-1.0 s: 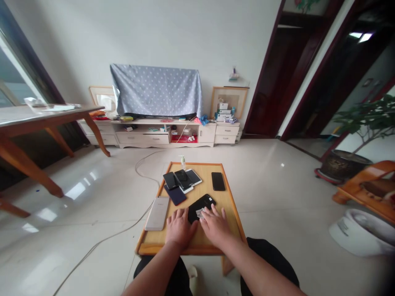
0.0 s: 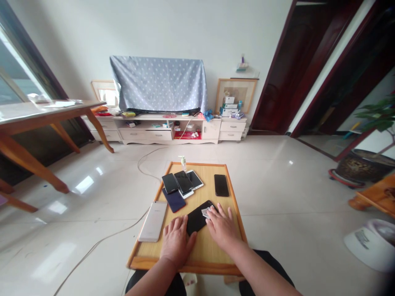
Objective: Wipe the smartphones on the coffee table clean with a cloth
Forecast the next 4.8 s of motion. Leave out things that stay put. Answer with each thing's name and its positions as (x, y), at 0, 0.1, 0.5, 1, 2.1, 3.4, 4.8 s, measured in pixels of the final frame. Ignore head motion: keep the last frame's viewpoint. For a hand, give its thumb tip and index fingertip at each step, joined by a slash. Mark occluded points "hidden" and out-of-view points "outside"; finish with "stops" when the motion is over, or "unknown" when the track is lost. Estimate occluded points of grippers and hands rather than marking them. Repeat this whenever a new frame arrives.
small white cloth: (206, 212) (208, 216) (208, 210) (190, 227) (199, 216) (189, 235) (200, 213)
left hand: (193, 233)/(188, 217) (193, 232)/(188, 216) (193, 232)/(188, 216) (192, 235)/(188, 217) (191, 236)/(186, 218) (189, 238)/(185, 219) (188, 240)/(185, 219)
right hand: (209, 219)/(206, 212) (211, 222)/(208, 214) (211, 218)/(209, 209) (194, 234)/(190, 224) (203, 225)/(200, 215) (195, 243)/(190, 233) (200, 220)/(199, 213)

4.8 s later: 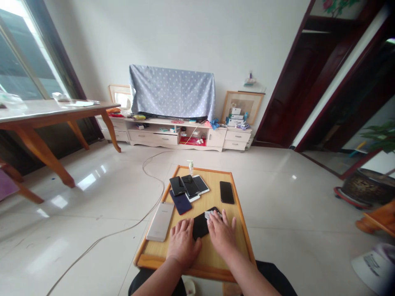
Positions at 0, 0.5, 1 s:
small white cloth: (209, 215) (211, 207) (203, 209)
right hand: (210, 221)/(208, 215) (213, 211)/(211, 207) (205, 214)/(202, 208)

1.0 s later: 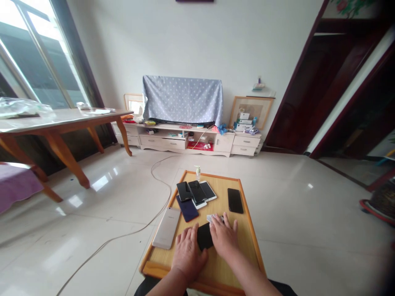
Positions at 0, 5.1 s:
small white cloth: (210, 218) (219, 225)
right hand: (212, 224)/(210, 217) (218, 235)/(215, 226)

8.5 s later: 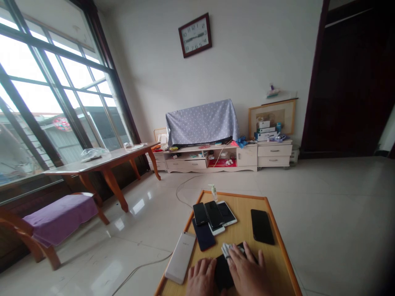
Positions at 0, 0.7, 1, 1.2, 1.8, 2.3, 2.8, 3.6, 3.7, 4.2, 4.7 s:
small white cloth: (226, 251) (220, 269) (226, 275) (233, 262) (230, 261) (231, 260) (227, 260) (231, 245) (221, 253) (222, 252) (221, 256)
left hand: outside/(216, 261) (212, 280)/(210, 255) (219, 287)/(216, 261) outside/(217, 262) (222, 295)/(217, 261) stops
right hand: (228, 261)/(226, 250) (214, 284)/(205, 269) (223, 293)/(216, 280) (235, 280)/(231, 266) (230, 279)/(229, 264) (232, 278)/(230, 264) (228, 278)/(226, 264) (230, 259)/(229, 247) (223, 268)/(220, 256) (225, 269)/(221, 255) (227, 275)/(220, 259)

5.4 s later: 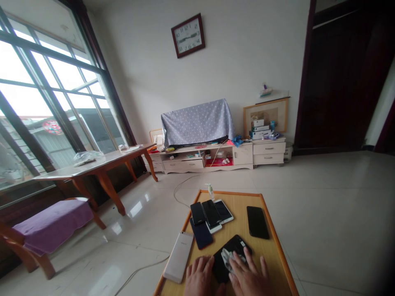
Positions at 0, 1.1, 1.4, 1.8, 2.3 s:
small white cloth: (227, 257) (233, 265) (237, 255) (232, 253) (228, 259)
right hand: (231, 276)/(226, 260) (243, 268)/(237, 268) (242, 252)/(238, 253) (241, 250)/(237, 255) (234, 266)/(230, 250)

